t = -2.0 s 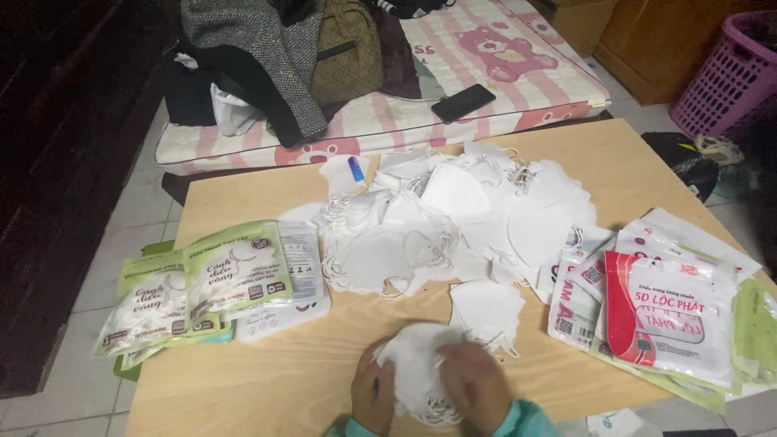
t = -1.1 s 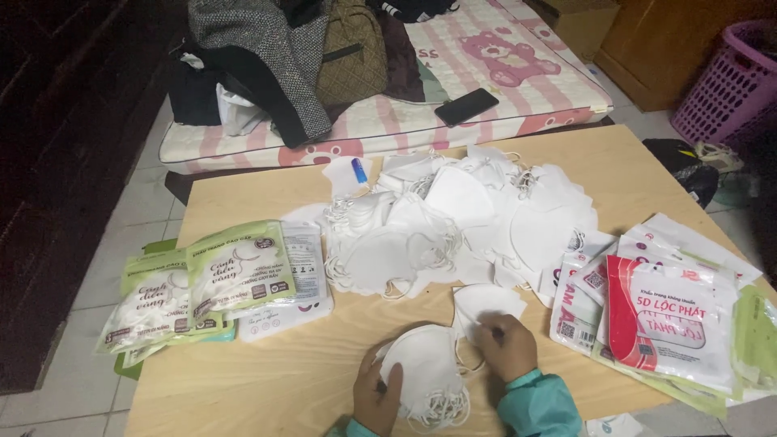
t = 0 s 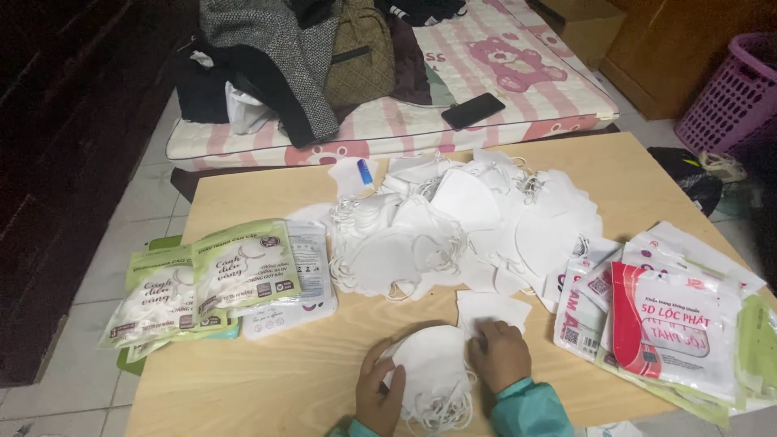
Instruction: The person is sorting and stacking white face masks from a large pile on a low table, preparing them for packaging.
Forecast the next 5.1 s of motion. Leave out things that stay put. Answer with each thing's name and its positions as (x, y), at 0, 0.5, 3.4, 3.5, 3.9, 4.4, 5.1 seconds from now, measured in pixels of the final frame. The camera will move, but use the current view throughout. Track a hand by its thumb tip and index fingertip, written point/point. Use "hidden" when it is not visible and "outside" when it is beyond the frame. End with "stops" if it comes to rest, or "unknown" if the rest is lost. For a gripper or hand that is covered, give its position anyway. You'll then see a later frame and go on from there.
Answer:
stack of white face masks: (431, 373) (427, 376) (507, 310) stops
stack of white face masks: hidden hidden hidden (380, 343) (412, 351) (416, 354) (440, 368)
white face mask: (490, 312) (436, 349) hidden hidden hidden hidden hidden
white face mask: hidden hidden (527, 310) (528, 308) (473, 344) (417, 345) hidden
right hand: (475, 342)/(477, 324) (459, 362)/(459, 356) (525, 329)/(526, 325) (525, 332)/(527, 328) (466, 376)/(469, 372) (492, 345)/(500, 322) (507, 362)/(510, 352)

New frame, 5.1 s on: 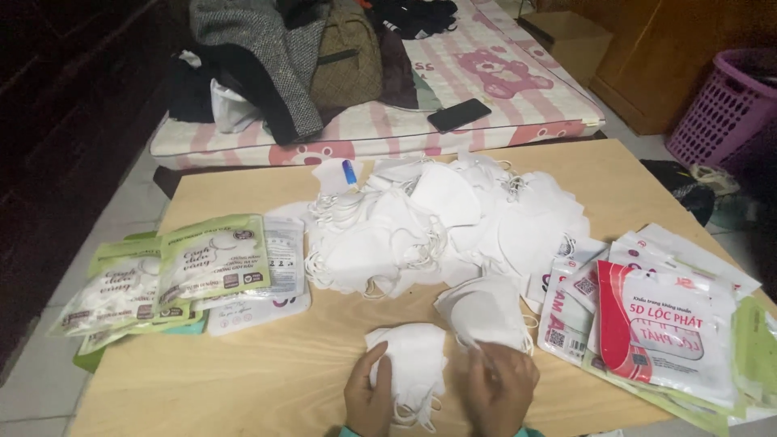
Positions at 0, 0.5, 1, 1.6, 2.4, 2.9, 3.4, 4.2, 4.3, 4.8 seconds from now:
white face mask: (484, 316) (407, 356) (400, 359) hidden hidden hidden hidden hidden hidden hidden
white face mask: hidden hidden (472, 315) (406, 354) hidden hidden hidden hidden hidden hidden
white face mask: hidden hidden hidden (470, 312) (446, 335) (398, 353) (399, 359) hidden hidden hidden
left hand: (387, 365)/(386, 349) (376, 367)/(376, 348) (373, 367)/(378, 351) (372, 369)/(369, 349) (379, 365)/(376, 348) (372, 367)/(371, 347) (373, 370)/(379, 356) stops
right hand: (473, 358)/(477, 348) (429, 370)/(433, 353) (466, 351)/(468, 338) (442, 384)/(432, 362) (459, 375)/(453, 359) (453, 361)/(449, 326) (471, 346)/(470, 331) (440, 367)/(435, 347) (453, 350)/(456, 326) (479, 340)/(478, 329)

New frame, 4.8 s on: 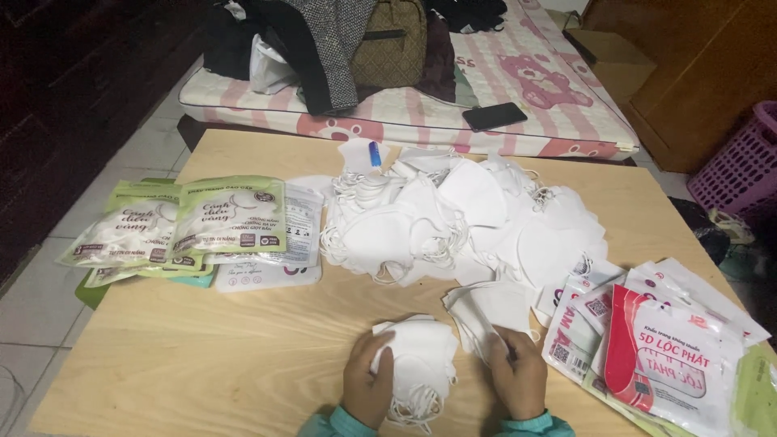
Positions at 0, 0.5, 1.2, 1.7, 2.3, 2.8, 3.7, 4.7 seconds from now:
white face mask: (498, 312) (427, 347) (419, 355) hidden hidden hidden hidden hidden
white face mask: hidden (494, 322) (488, 321) (430, 355) (417, 355) hidden hidden hidden
left hand: (389, 355)/(394, 338) (397, 359)/(399, 344) (387, 354)/(388, 338) (383, 349)/(391, 334) (393, 353)/(390, 339) (393, 350)/(395, 341) (393, 360)/(374, 317) (395, 358)/(395, 345)
right hand: (494, 342)/(493, 331) (430, 380)/(426, 370) (491, 349)/(508, 329) (454, 366)/(457, 350) (478, 343)/(481, 323) (452, 362)/(456, 352) (487, 343)/(495, 329) (479, 341)/(484, 324)

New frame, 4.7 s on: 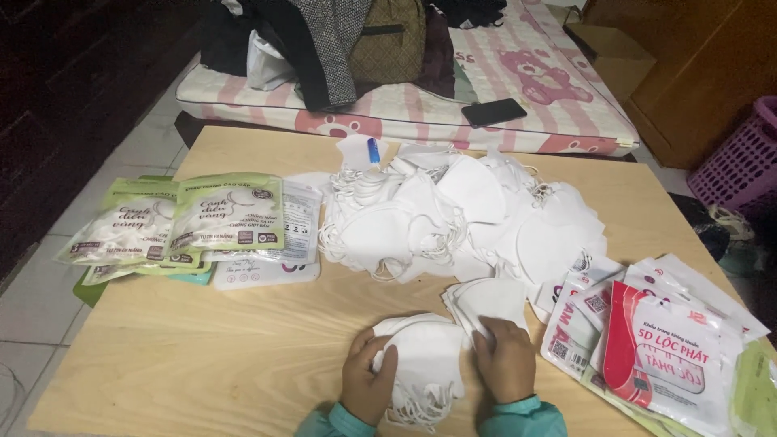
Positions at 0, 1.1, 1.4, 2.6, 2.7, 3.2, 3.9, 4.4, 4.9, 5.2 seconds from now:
stack of white face masks: (420, 364) (415, 349) (399, 330) (417, 336) (416, 336) (418, 342) (424, 338) (424, 338) (422, 345) (417, 338)
white face mask: hidden hidden hidden hidden hidden hidden hidden (486, 297) (464, 325) (441, 331)
left hand: (394, 354)/(394, 341) (390, 348)/(382, 325) (371, 331)/(367, 306) (395, 332)/(387, 300) (397, 334)/(376, 296) (405, 333)/(409, 323) (408, 343)/(383, 299) (409, 341)/(413, 324) (400, 335)/(415, 327) (409, 342)/(411, 341)
right hand: (478, 338)/(483, 321) (488, 322)/(498, 307) (492, 314)/(498, 304) (480, 319)/(484, 313) (480, 318)/(481, 313) (498, 327)/(497, 318) (475, 323)/(481, 309) (493, 321)/(489, 314) (480, 348)/(477, 328) (458, 341)/(454, 331)

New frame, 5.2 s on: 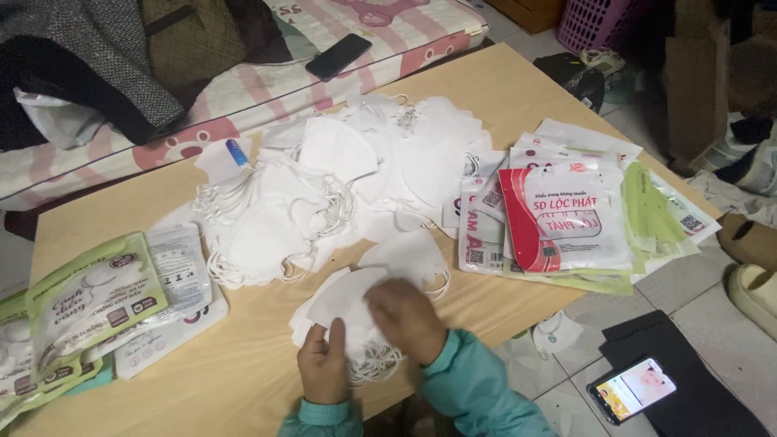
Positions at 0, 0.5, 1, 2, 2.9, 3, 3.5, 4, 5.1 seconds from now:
white face mask: hidden (398, 256) (398, 257) (364, 295) (347, 306) hidden hidden hidden hidden
white face mask: hidden hidden hidden hidden (396, 258) (396, 258) (409, 247) (354, 306) hidden
white face mask: hidden hidden hidden hidden hidden hidden hidden (405, 265) (369, 292)
left hand: (338, 327)/(343, 324) (338, 333)/(291, 306) (340, 330)/(340, 314) (340, 331)/(340, 320) (329, 334)/(307, 324) (327, 335)/(307, 325) (336, 336)/(329, 321) (318, 342)/(334, 329) (306, 332)/(313, 316)
right hand: (373, 306)/(366, 300) (406, 279)/(405, 277) (407, 287)/(406, 283) (373, 322)/(369, 316) (395, 293)/(400, 264) (395, 293)/(399, 270) (423, 269)/(422, 258) (361, 349)/(356, 339) (387, 303)/(387, 293)

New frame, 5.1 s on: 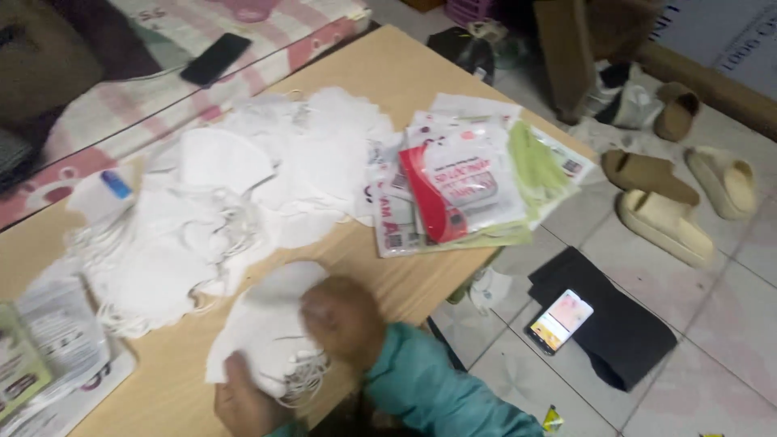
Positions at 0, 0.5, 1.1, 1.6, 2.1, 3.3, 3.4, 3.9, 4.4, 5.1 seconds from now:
stack of white face masks: (267, 337) (257, 357) (246, 377) (265, 365) (257, 372) (265, 364) (266, 365) (268, 371) (263, 369) (254, 371)
small stack of white face masks: hidden (267, 334) (319, 256) stops
white face mask: hidden hidden hidden (320, 260) (311, 300) (266, 351) hidden hidden hidden hidden
right hand: (307, 315)/(305, 305) (258, 388)/(252, 358) (309, 313)/(307, 279) (322, 296)/(322, 273) (303, 322)/(307, 325) (347, 296)/(339, 269) (340, 304)/(332, 272) (304, 344)/(291, 330) (332, 281)/(324, 275) (288, 326)/(289, 323)

